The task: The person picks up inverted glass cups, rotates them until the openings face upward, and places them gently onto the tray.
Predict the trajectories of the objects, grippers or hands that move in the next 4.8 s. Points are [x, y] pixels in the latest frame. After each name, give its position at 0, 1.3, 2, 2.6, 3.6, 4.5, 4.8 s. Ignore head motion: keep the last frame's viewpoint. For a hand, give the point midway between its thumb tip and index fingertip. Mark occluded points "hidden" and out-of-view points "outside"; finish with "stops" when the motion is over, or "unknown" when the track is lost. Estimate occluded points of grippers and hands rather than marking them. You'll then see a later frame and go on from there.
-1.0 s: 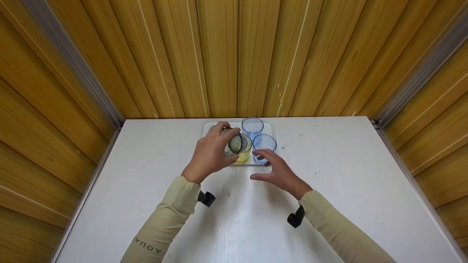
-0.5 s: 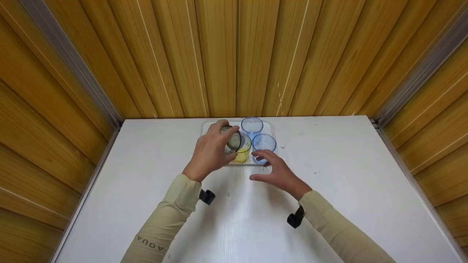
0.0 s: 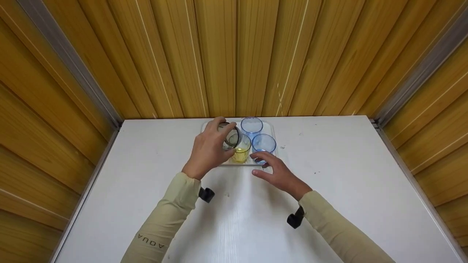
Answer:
dark gray glass cup: [229, 136] [225, 128] [225, 127] [223, 124] [224, 124] [227, 126] [228, 127]
left hand: [239, 139] [236, 129] [235, 127] [234, 124] [235, 125] stops

